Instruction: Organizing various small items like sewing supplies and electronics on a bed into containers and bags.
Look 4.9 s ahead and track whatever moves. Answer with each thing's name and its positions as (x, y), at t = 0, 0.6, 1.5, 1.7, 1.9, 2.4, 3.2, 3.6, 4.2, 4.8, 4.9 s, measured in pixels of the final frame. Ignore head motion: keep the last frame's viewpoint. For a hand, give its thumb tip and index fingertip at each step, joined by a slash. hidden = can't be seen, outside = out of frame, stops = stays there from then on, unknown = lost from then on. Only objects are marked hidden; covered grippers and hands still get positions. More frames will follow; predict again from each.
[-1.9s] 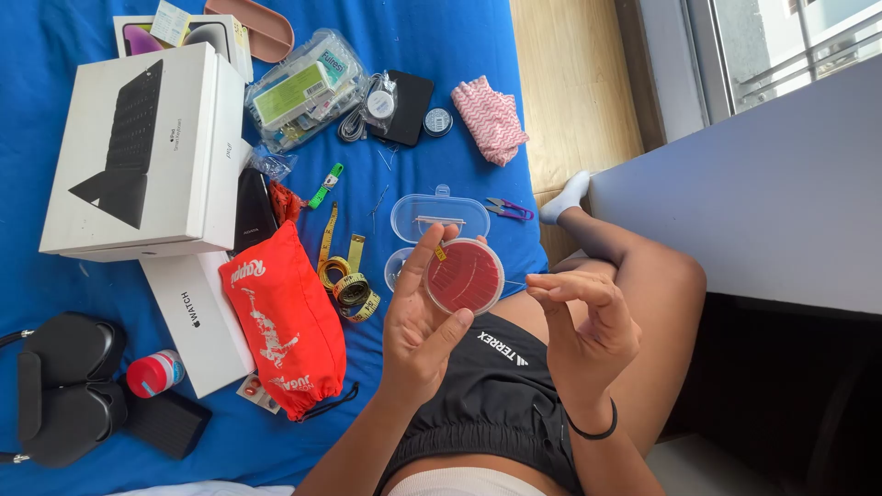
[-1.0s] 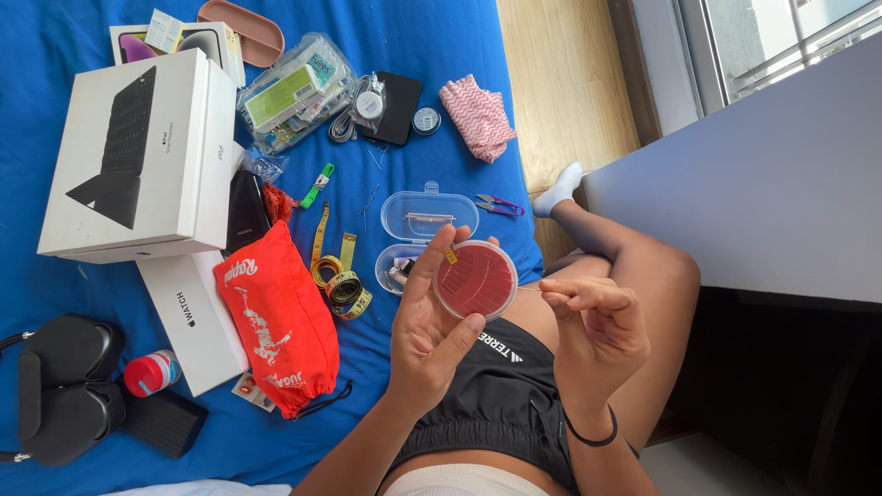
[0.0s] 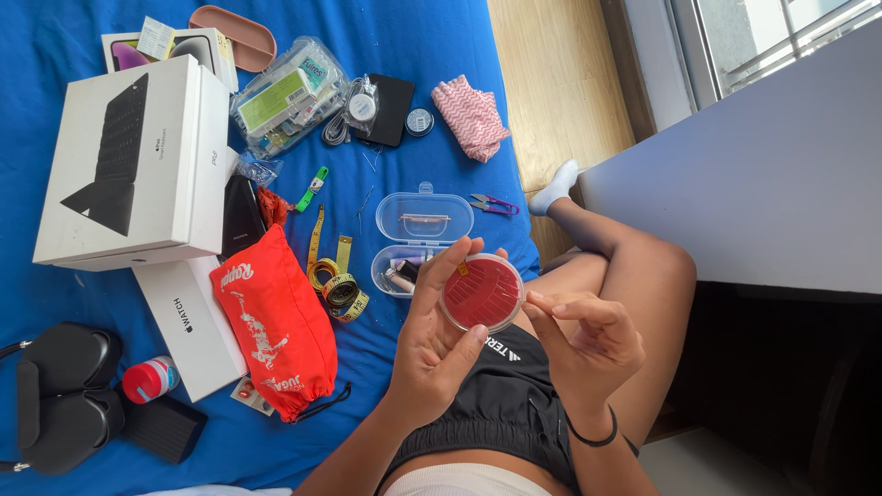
round red needle case: (482, 292) (485, 300) (492, 313) (496, 322) (499, 340) (472, 307) (469, 302) (466, 292) (475, 298) stops
sewing needle: (522, 298) (521, 321) hidden hidden hidden hidden hidden hidden hidden hidden hidden
left hand: (483, 331)/(462, 242) (483, 337)/(467, 247) (484, 355)/(488, 261) (481, 363)/(495, 271) (479, 380)/(508, 290) (460, 345)/(467, 250) (458, 342)/(462, 243) (463, 329)/(454, 241) (473, 336)/(464, 251) (470, 338)/(469, 255) (473, 342)/(475, 258)
right hand: (531, 305)/(559, 302) (526, 324)/(561, 318) (524, 345)/(570, 326) (524, 358)/(569, 317) (528, 384)/(557, 308) (505, 337)/(509, 282) (511, 328)/(516, 290) (503, 312)/(509, 304) (518, 308)/(501, 306) (514, 308)/(510, 312) (518, 310)/(516, 316)

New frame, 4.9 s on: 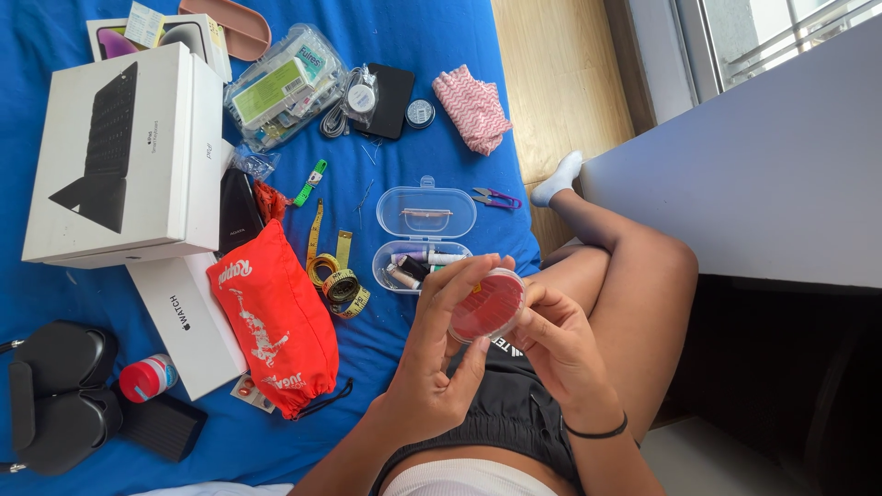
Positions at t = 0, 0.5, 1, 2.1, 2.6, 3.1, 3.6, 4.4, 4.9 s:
round red needle case: (487, 304) (487, 304) (442, 265) (415, 251) (469, 273) (503, 314) (524, 331) (529, 333) (539, 328)
sewing needle: hidden hidden hidden hidden (522, 284) (554, 322) (566, 324) (566, 325) hidden
left hand: (484, 344)/(488, 259) (481, 344)/(484, 248) (427, 285)/(439, 239) (417, 256)/(395, 223) (461, 283)/(444, 241) (499, 324)/(478, 279) (526, 352)/(499, 294) (532, 353)/(510, 296) (546, 353)/(526, 300)
right hand: (526, 309)/(523, 314) (528, 318)/(531, 320) (481, 212)/(475, 208) (468, 199)/(473, 189) (547, 274)/(547, 272) (583, 312)/(582, 312) (575, 333)/(576, 322) (575, 332)/(574, 324) (582, 332)/(578, 316)

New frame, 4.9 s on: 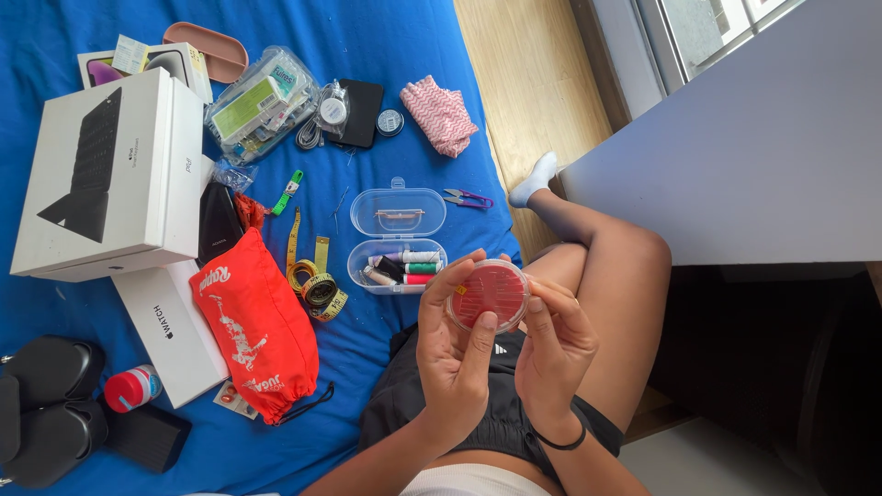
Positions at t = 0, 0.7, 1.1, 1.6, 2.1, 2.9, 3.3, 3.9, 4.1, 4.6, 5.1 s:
round red needle case: (489, 296) (471, 287) (476, 265) (461, 234) (444, 264) (463, 293) (470, 296) (448, 293) (421, 297) (362, 291) (334, 262)
left hand: (491, 315)/(469, 265) (473, 309)/(441, 257) (465, 292)/(442, 247) (447, 261)/(428, 214) (391, 243)/(472, 247) (434, 252)/(491, 278) (443, 260)/(496, 282) (421, 259)/(477, 279) (394, 263)/(453, 284) (335, 269)/(392, 277) (306, 248)/(358, 247)
right hand: (535, 301)/(531, 285) (516, 302)/(514, 283) (507, 289)/(518, 253) (487, 240)/(490, 215) (479, 251)/(464, 228) (480, 272)/(468, 260) (492, 282)/(470, 271) (468, 272)/(459, 257) (448, 224)/(442, 201) (346, 191)/(336, 186) (347, 181)/(343, 175)

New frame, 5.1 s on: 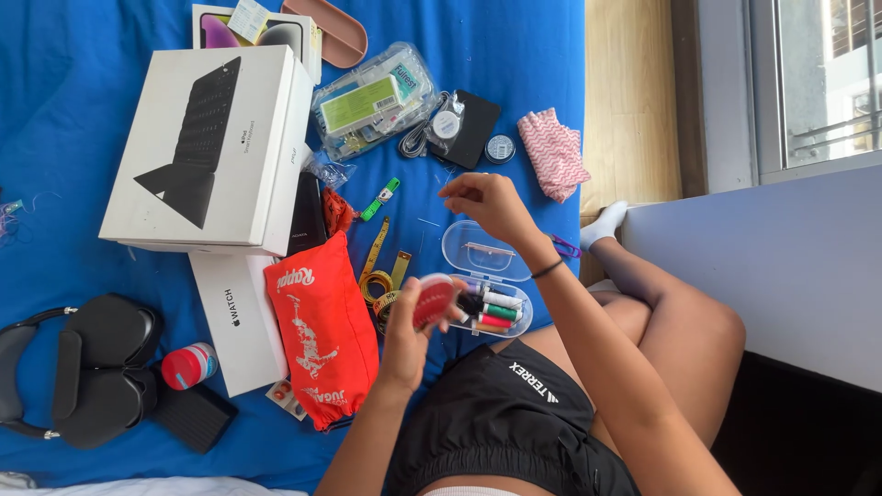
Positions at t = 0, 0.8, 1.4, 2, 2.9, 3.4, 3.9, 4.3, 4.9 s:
round red needle case: (433, 300) (425, 265) (436, 279) (467, 312) (485, 324) (437, 327) (424, 317) (476, 341) (563, 395)
sewing needle: (442, 197) (472, 251) (476, 275) hidden hidden hidden hidden hidden hidden
left hand: (410, 281)/(458, 288) (411, 243)/(454, 243) (417, 258)/(467, 259) (451, 294)/(500, 299) (476, 317)/(513, 304) (421, 322)/(463, 308) (407, 300)/(448, 278) (456, 315)/(509, 300) (548, 353)/(593, 381)
right hand: (448, 205)/(445, 197) (482, 253)/(491, 238) (493, 272)/(490, 254) (537, 277)/(528, 263) (539, 280)/(543, 273) (461, 167)/(467, 161) (450, 212)/(443, 204) (528, 295)/(523, 293) (633, 350)/(624, 336)

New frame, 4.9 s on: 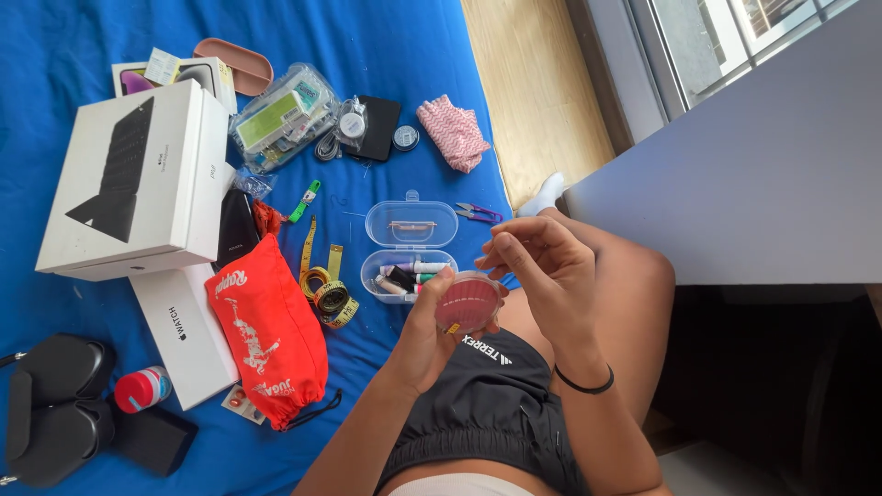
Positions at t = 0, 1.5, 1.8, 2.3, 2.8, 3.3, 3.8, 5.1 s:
round red needle case: (467, 303) (472, 307) (470, 306) (438, 301) (385, 278) (371, 272) (372, 265) (427, 314)
sewing needle: (493, 244) (483, 270) (480, 270) hidden hidden hidden hidden hidden
sewing needle: hidden hidden hidden hidden hidden hidden (382, 216) (436, 275)
left hand: (443, 267)/(494, 287) (446, 270)/(503, 292) (443, 269)/(496, 290) (407, 266)/(465, 283) (357, 258)/(405, 259) (348, 255)/(392, 259) (342, 242)/(395, 246) (396, 278)/(455, 295)
right hand: (507, 241)/(500, 234) (495, 267)/(492, 255) (491, 271)/(488, 263) (488, 226)/(467, 216) (398, 194)/(397, 188) (358, 223)/(356, 216) (389, 199)/(389, 199) (448, 273)/(443, 267)

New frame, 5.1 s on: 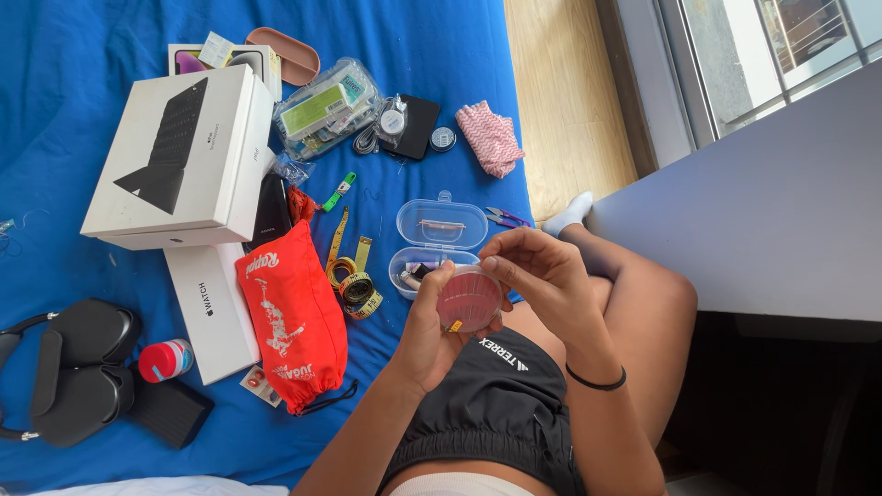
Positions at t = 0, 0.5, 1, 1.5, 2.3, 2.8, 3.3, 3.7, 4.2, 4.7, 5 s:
round red needle case: (467, 300) (466, 297) (385, 267) (317, 250) (313, 255) (327, 260) (342, 256) (427, 274) (508, 285) (540, 276) (531, 266)
sewing needle: hidden hidden hidden hidden hidden hidden hidden (455, 218) (543, 245) (584, 237) hidden
left hand: (441, 262)/(496, 285) (439, 259)/(495, 282) (352, 239)/(409, 248) (282, 227)/(341, 230) (279, 232)/(338, 236) (296, 236)/(352, 241) (308, 232)/(364, 239) (401, 236)/(460, 262) (486, 240)/(539, 274) (520, 230)/(564, 262) (511, 223)/(549, 251)
right hand: (493, 262)/(488, 256) (494, 267)/(488, 262) (459, 232)/(451, 221) (388, 218)/(383, 221) (394, 213)/(399, 213) (381, 233)/(394, 226) (392, 199)/(394, 199) (484, 224)/(483, 217) (556, 248)/(560, 238) (582, 246)/(586, 233) (568, 238)/(564, 232)

